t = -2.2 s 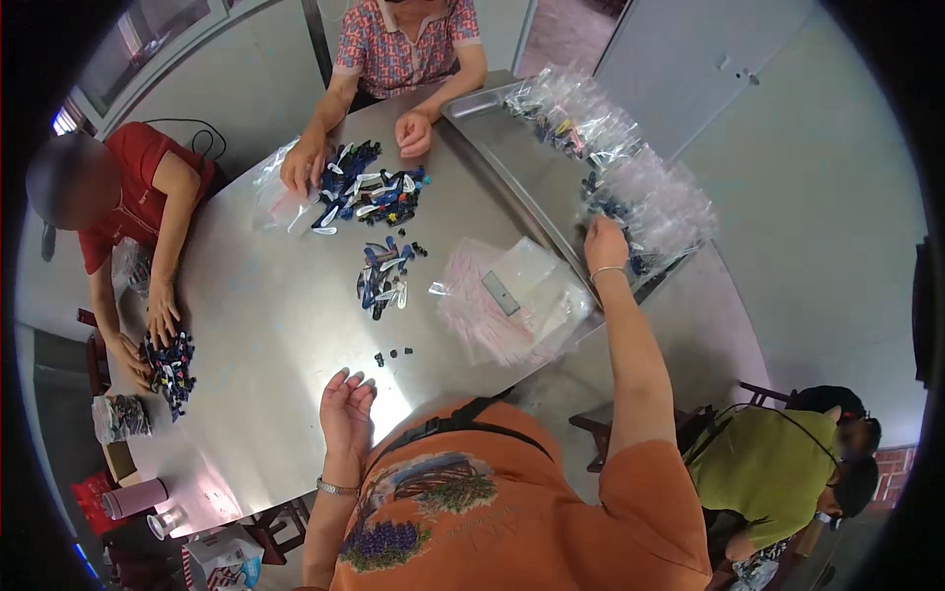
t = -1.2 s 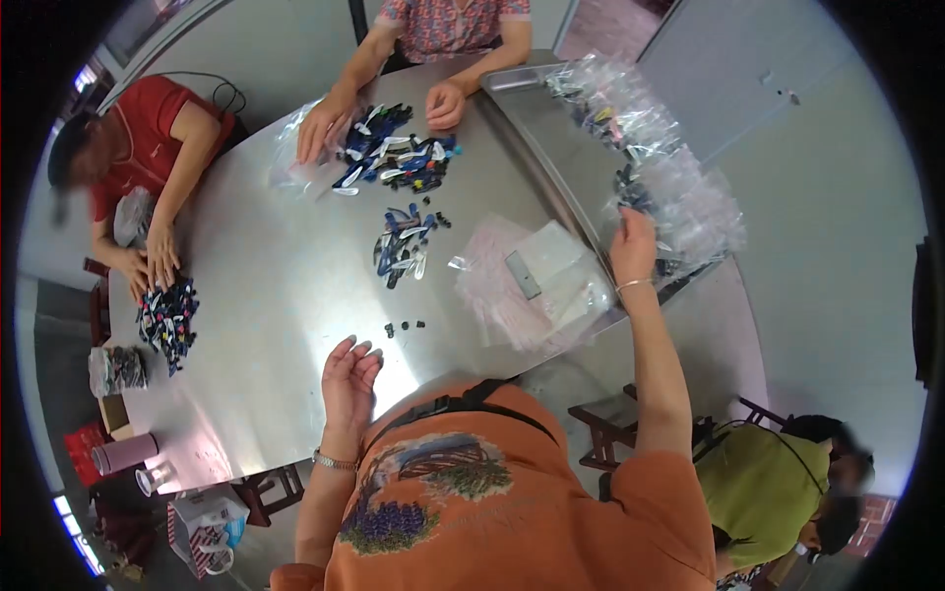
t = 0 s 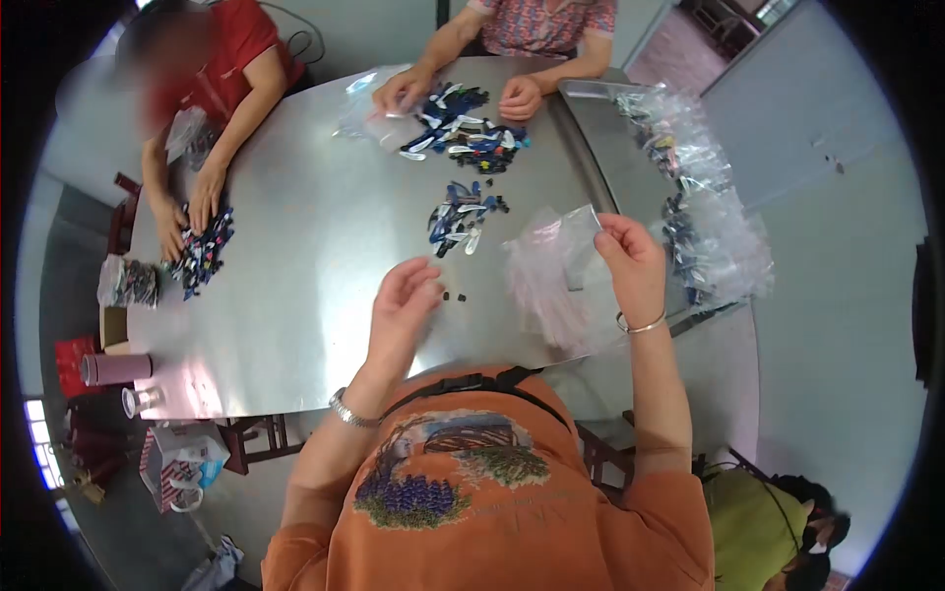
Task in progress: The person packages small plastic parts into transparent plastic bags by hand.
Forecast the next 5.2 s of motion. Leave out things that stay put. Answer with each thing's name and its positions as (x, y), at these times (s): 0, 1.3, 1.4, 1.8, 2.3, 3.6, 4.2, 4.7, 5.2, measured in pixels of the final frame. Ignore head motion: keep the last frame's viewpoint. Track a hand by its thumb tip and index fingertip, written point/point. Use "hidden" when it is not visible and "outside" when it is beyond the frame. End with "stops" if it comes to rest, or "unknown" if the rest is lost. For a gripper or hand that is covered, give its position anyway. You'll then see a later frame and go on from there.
small clear plastic bag: (573, 236) (421, 270) (420, 264) (408, 305) (399, 307) (380, 315) (382, 306) (381, 304) (372, 304)
few tiny black plastic parts: (452, 297) (452, 297) (452, 297) (452, 297) (452, 297) (381, 312) (380, 300) (379, 298) hidden
white snap clip: hidden hidden hidden hidden hidden (442, 247) (466, 248) (447, 267) (367, 299)
left hand: (433, 286)/(425, 260) (408, 256)/(416, 256) (405, 258)/(415, 257) (379, 271)/(398, 267) (378, 281)/(394, 275) (360, 289)/(372, 288) (362, 290)/(374, 286) (362, 287)/(372, 284) (350, 290)/(364, 286)
right hand: (597, 237)/(598, 219) (447, 308)/(451, 294) (444, 304)/(448, 297) (430, 324)/(422, 317) (410, 352)/(396, 323) (396, 326)/(389, 314) (478, 252)/(480, 249) (457, 278)/(456, 269) (435, 273)/(432, 253)

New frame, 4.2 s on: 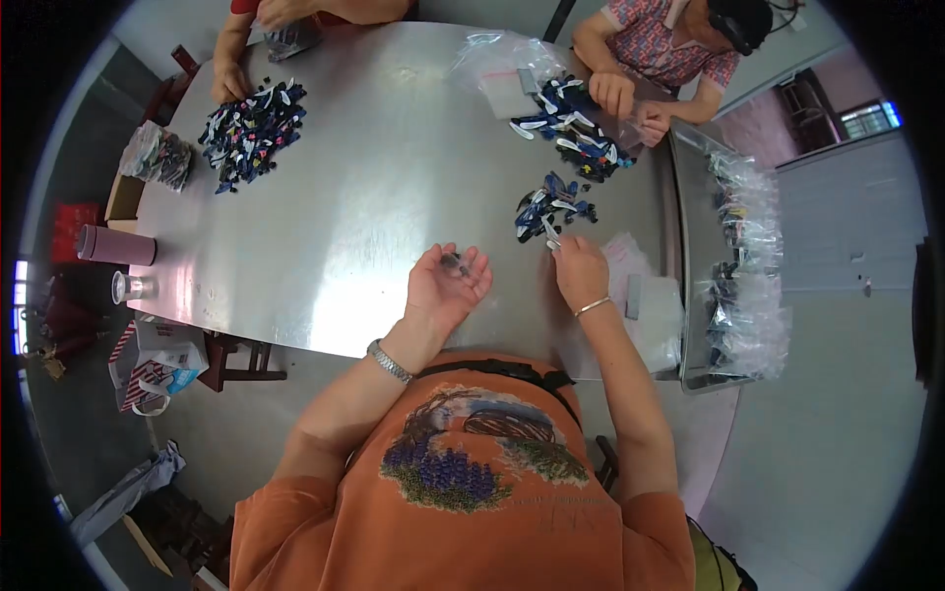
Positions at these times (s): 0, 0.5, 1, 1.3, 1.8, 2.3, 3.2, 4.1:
small clear plastic bag: (456, 272) (456, 269) (445, 266) (463, 274) stops
white snap clip: (554, 244) (546, 260) (450, 262) (463, 272) (465, 268) hidden hidden hidden
white snap clip: (549, 228) (549, 228) (549, 228) (556, 230) (479, 290) hidden hidden hidden
left hand: (439, 248)/(455, 249) (440, 245)/(454, 247) (426, 244)/(444, 245) (447, 249)/(465, 251) (446, 245)/(468, 250) (460, 262)/(473, 260) (434, 263)/(437, 251) (438, 267)/(448, 264)
right hand: (561, 251)/(563, 249) (547, 272)/(548, 263) (527, 259)/(532, 240) (555, 247)/(560, 232) (501, 310)/(495, 301) (508, 276)/(508, 268) (477, 290)/(484, 265) (480, 289)/(483, 272)

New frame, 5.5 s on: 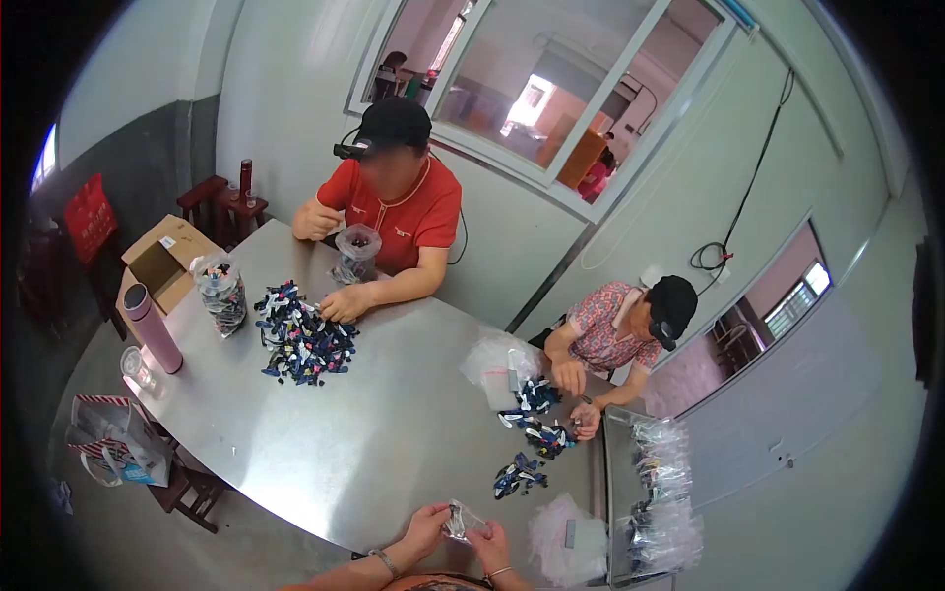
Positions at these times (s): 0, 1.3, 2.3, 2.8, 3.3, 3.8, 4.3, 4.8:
small clear plastic bag: hidden hidden (609, 531) (611, 526) (537, 525) (517, 529) (512, 530) (485, 497)
left hand: (448, 510)/(452, 506) (456, 511)/(462, 511) (448, 510)/(450, 506) (464, 510)/(465, 506) (536, 512)/(539, 513) (513, 516)/(522, 515) (515, 513)/(518, 519) (485, 511)/(490, 518)
right hand: (470, 532)/(482, 520) (609, 550)/(614, 544) (609, 539)/(610, 534) (620, 529)/(621, 530) (551, 529)/(555, 520) (525, 524)/(529, 518) (510, 533)/(514, 521) (502, 525)/(498, 525)

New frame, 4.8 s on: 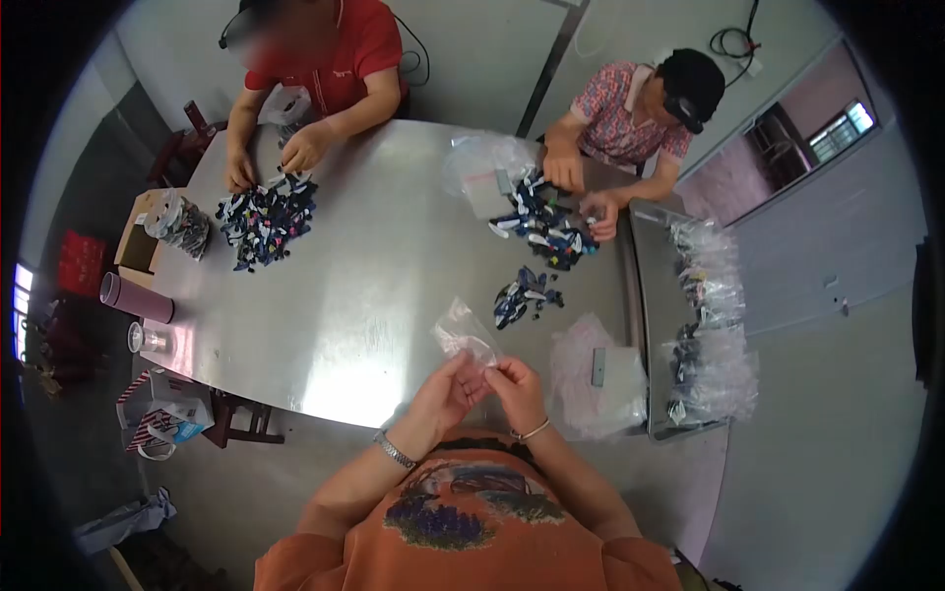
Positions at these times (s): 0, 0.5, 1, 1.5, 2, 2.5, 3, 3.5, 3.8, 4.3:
small clear plastic bag: (464, 334) (472, 352) (473, 344) (463, 337) (471, 359) (471, 360) (469, 366) (458, 375) (467, 380) (459, 363)
left hand: (465, 353)/(475, 361) (460, 342)/(463, 351) (469, 350)/(467, 361) (468, 348)/(465, 361) (473, 352)/(474, 369) (455, 346)/(460, 346) (458, 358)/(460, 357) (448, 343)/(455, 338) (461, 351)/(466, 341) (452, 346)/(453, 341)
right hand: (489, 369)/(486, 369) (486, 366)/(486, 361) (490, 359)/(502, 336) (485, 361)/(497, 337) (490, 351)/(492, 335) (491, 373)/(490, 352) (488, 364)/(488, 346) (471, 375)/(469, 366) (471, 370)/(473, 360) (476, 369)/(474, 357)

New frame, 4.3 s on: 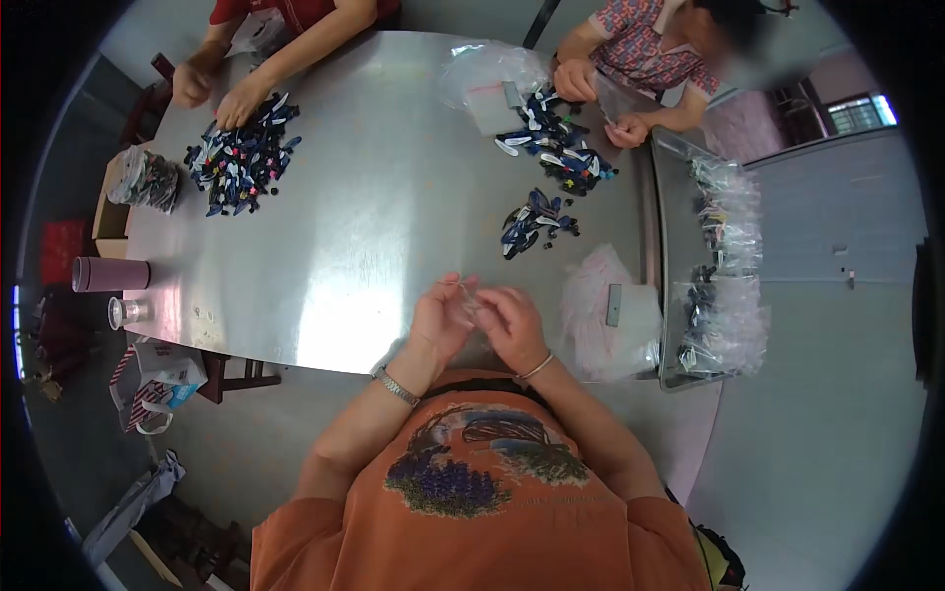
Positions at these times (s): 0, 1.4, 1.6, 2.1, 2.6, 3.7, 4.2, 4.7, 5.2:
small clear plastic bag: (464, 303) (462, 289) (458, 291) (468, 312) (459, 305) (483, 307) (708, 340) (708, 347) hidden
dark snap clip: hidden (489, 311) (469, 298) (455, 311) (447, 302) (477, 300) hidden hidden hidden
left hand: (454, 282)/(456, 276) (441, 261)/(447, 249) (438, 267)/(445, 255) (444, 287)/(455, 280) (435, 280)/(450, 277) (458, 287)/(472, 282) (465, 303)/(476, 296) (474, 317)/(482, 309) (477, 309)/(482, 303)
right hand: (484, 312)/(482, 298) (497, 319)/(506, 312) (474, 308)/(479, 293) (562, 291)/(567, 278) (541, 275)/(546, 268) (512, 320)/(516, 304) (720, 334)/(721, 326) (706, 324)/(708, 313) (634, 304)/(636, 301)

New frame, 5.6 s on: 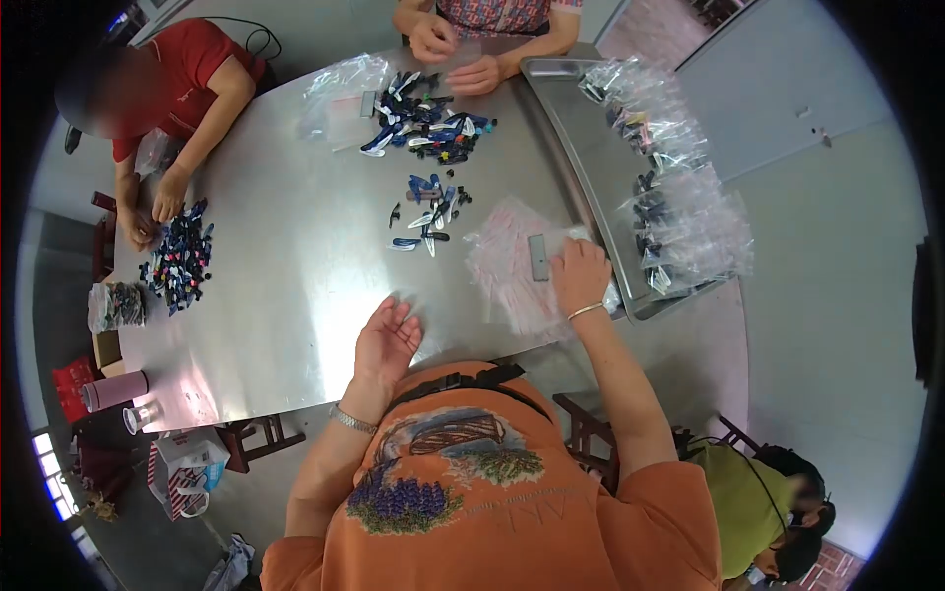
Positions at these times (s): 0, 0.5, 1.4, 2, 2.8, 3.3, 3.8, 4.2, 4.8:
small clear plastic bag: hidden hidden hidden hidden hidden hidden (519, 226) (499, 250) (454, 275)
stack of empty clear bags: (532, 267) (532, 267) (543, 259) (552, 267) (541, 247) (550, 248) (555, 250) (535, 249) (535, 249)
flat gray metal weight: (539, 257) (539, 257) (523, 264) (541, 278) (539, 251) (568, 269) (611, 250) (580, 236) (572, 239)
left hand: (388, 308)/(394, 298) (487, 292)/(488, 263) (556, 238)/(542, 205) (532, 331)/(547, 283) (509, 276)/(516, 253) (546, 229)/(535, 209) (548, 239)/(542, 235) (492, 248)/(490, 247) (451, 266)/(459, 263)
right hand: (558, 255)/(565, 252) (590, 315)/(595, 307) (557, 283)/(573, 262) (576, 305)/(602, 284) (544, 247)/(548, 236) (568, 279)/(577, 259) (610, 253)/(617, 233) (574, 242)/(577, 229) (456, 289)/(456, 258)

